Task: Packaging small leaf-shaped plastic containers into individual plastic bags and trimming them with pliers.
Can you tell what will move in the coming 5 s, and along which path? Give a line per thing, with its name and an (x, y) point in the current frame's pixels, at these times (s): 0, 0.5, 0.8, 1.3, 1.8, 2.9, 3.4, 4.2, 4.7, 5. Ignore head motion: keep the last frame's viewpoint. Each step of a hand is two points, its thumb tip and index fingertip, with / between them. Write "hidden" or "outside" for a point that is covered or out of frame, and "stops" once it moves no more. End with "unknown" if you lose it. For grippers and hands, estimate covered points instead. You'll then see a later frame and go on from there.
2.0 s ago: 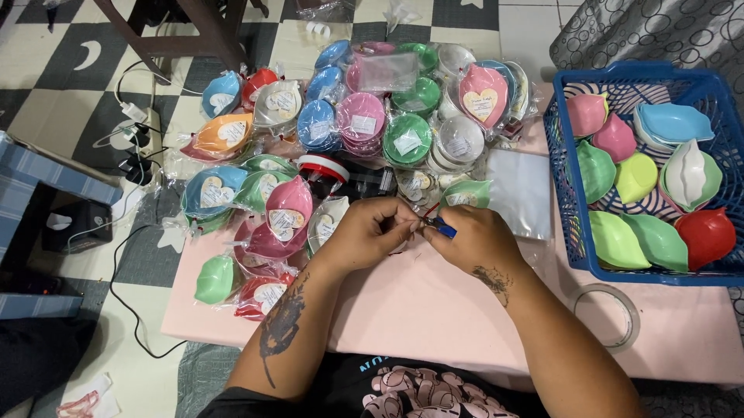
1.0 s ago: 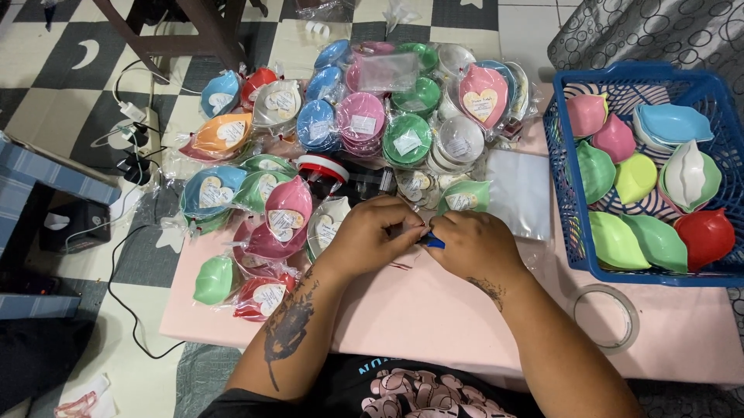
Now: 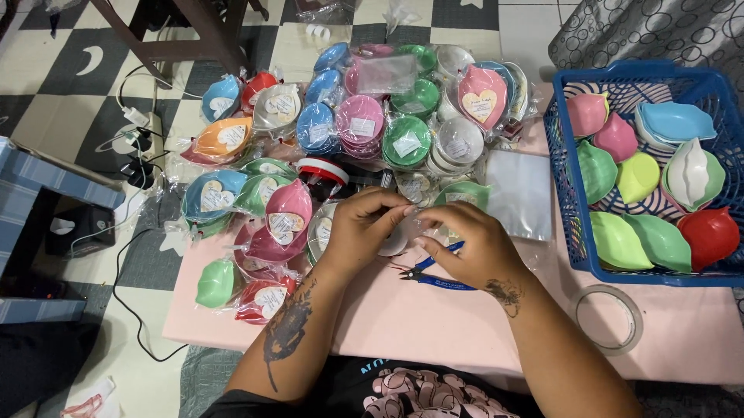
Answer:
green leaf dish in clear bag with heart label: (464, 196) (464, 196) (459, 203) (457, 205) (461, 200) (449, 205) stops
left hand: (410, 210)/(410, 209) (425, 228)/(426, 220) (404, 205)/(417, 188) (427, 195)/(443, 186) (411, 194)/(402, 161) (420, 194)/(432, 173) (424, 202)/(435, 181) (423, 192)/(435, 173) stops
right hand: (426, 239)/(421, 219) (428, 230)/(440, 220) (500, 181)/(489, 177) (487, 187)/(491, 183) (509, 170)/(499, 173) (480, 190)/(487, 177) (481, 190)/(488, 183) (490, 189)/(496, 182) (487, 188)/(497, 176) (485, 191)/(495, 176)

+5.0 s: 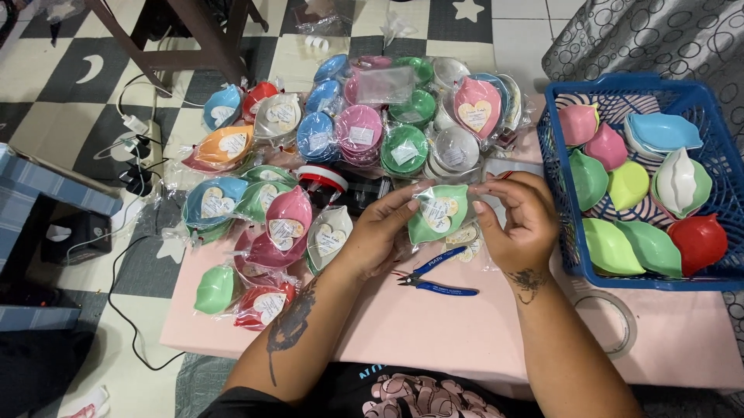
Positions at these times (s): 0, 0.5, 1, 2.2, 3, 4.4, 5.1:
green leaf dish in clear bag with heart label: (438, 214) (439, 213) (435, 218) (429, 260) (427, 252) (433, 232) (428, 229)
short red twist tie: (506, 175) (509, 174) (501, 176) (463, 192) (501, 167) hidden hidden
left hand: (416, 201)/(426, 182) (413, 203)/(421, 184) (413, 205)/(423, 185) (419, 226)/(439, 204) (422, 225)/(435, 197) (416, 206)/(421, 174) (410, 195)/(419, 185)
right hand: (477, 197)/(486, 183) (479, 193)/(492, 177) (474, 196)/(485, 180) (447, 226)/(456, 205) (491, 182)/(484, 177) (458, 202)/(457, 196) (455, 204)/(455, 193)

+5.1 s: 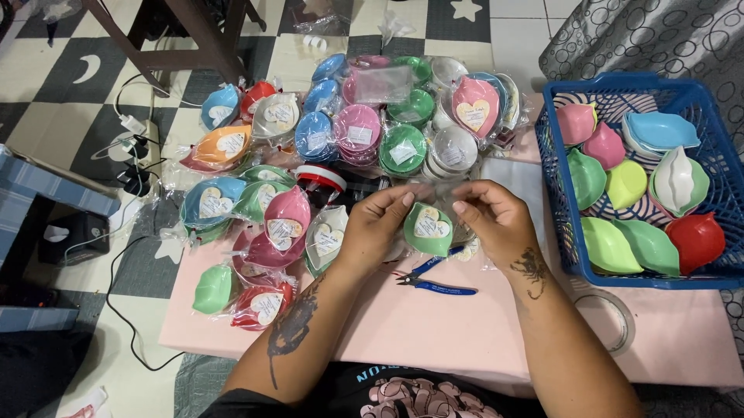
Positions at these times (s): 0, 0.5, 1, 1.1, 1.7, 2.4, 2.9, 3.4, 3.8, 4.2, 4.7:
green leaf dish in clear bag with heart label: (429, 229) (428, 233) (429, 232) (429, 231) (437, 237) (436, 240) (437, 240) (430, 232) (439, 241) (435, 244) (431, 248)
left hand: (411, 195)/(420, 185) (416, 201)/(419, 187) (419, 207)/(419, 192) (421, 204)/(420, 190) (423, 210)/(423, 202) (432, 215)/(429, 205) (429, 216)/(428, 203) (419, 205)/(417, 196) (428, 215)/(428, 205) (429, 215)/(431, 209) (429, 213)/(421, 202)
right hand: (456, 203)/(455, 192) (457, 203)/(455, 199) (461, 198)/(459, 196) (453, 204)/(455, 192) (448, 206)/(447, 202) (442, 208)/(449, 203) (449, 206)/(455, 204) (456, 204)/(456, 198) (452, 207)/(452, 202) (447, 211)/(451, 207) (449, 210)/(460, 201)

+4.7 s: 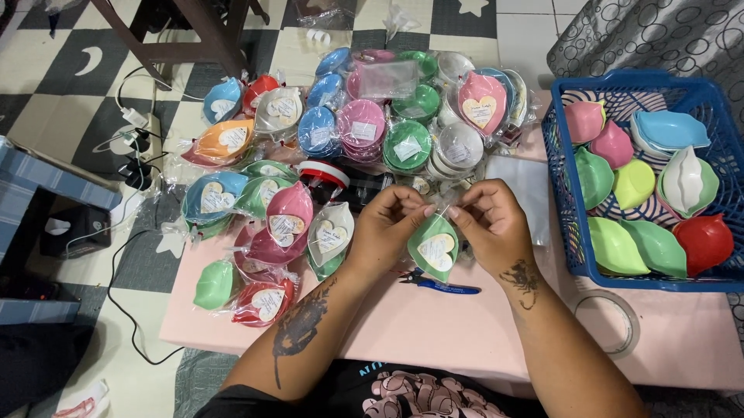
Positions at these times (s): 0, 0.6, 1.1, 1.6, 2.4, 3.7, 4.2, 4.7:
green leaf dish in clear bag with heart label: (435, 247) (431, 252) (426, 266) (425, 268) (425, 266) (417, 271) (415, 278) (414, 277)
left hand: (433, 212)/(425, 200) (428, 208)/(426, 212) (438, 231)/(434, 228) (436, 234)/(436, 232) (438, 240)/(432, 234) (436, 240)/(429, 230) (436, 252)/(432, 241) (435, 255)/(432, 244)
right hand: (453, 210)/(465, 201) (445, 218)/(449, 203) (455, 221)/(448, 204) (458, 226)/(451, 220) (465, 221)/(449, 214) (456, 255)/(444, 204) (447, 248)/(439, 240) (447, 249)/(437, 219)

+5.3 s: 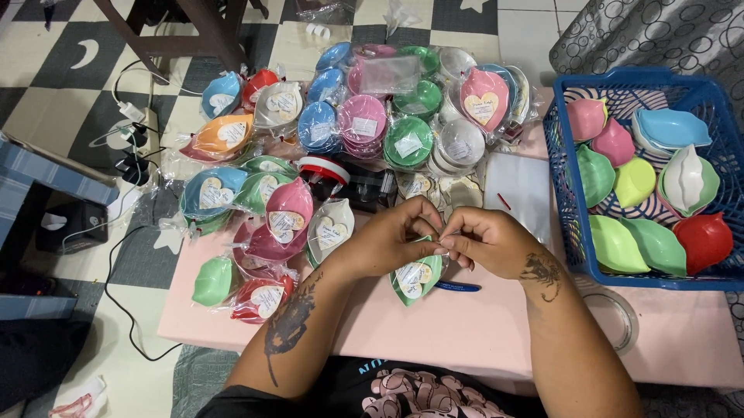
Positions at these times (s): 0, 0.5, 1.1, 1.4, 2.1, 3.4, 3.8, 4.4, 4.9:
green leaf dish in clear bag with heart label: (416, 273) (443, 208) (429, 208) (424, 205) (431, 196) (452, 199) (435, 232) (418, 247) (417, 251)
left hand: (440, 254)/(442, 228) (394, 179)/(429, 188) (408, 198)/(422, 183) (418, 210)/(423, 187) (414, 200)/(400, 155) (431, 214)/(437, 222) (412, 213)/(426, 200) (439, 236)/(434, 220) (437, 238)/(435, 228)
right hand: (447, 239)/(446, 241) (482, 199)/(482, 198) (465, 211)/(462, 218) (469, 205)/(464, 214) (470, 210)/(467, 213) (486, 186)/(482, 183) (467, 214)/(465, 210) (452, 224)/(446, 222) (450, 221)/(445, 227)

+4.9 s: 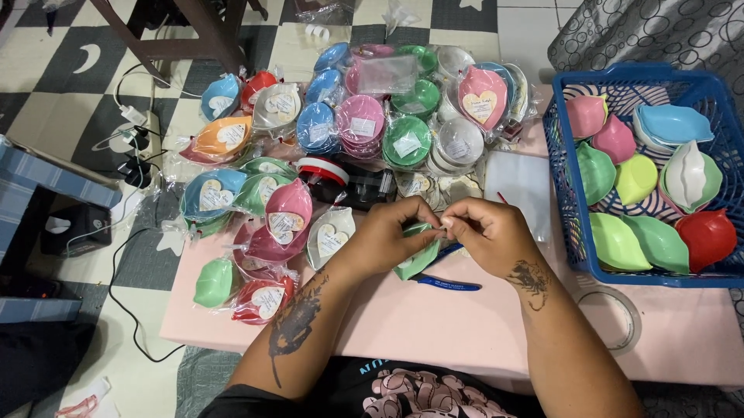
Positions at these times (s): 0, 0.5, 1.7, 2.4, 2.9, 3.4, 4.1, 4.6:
green leaf dish in clear bag with heart label: (417, 251) (412, 253) (419, 260) (411, 266) (419, 254) (422, 254) (417, 247) (422, 254)
left hand: (437, 238)/(435, 228) (433, 233)/(431, 223) (441, 241)/(438, 231) (437, 247)/(434, 235) (440, 239)/(437, 227) (439, 232)/(438, 230) (434, 219)/(434, 216) (436, 225)/(437, 220)
right hand: (450, 220)/(445, 227) (465, 206)/(456, 179) (461, 227)/(450, 233) (449, 238)/(445, 237) (453, 231)/(446, 230) (454, 221)/(448, 220) unknown

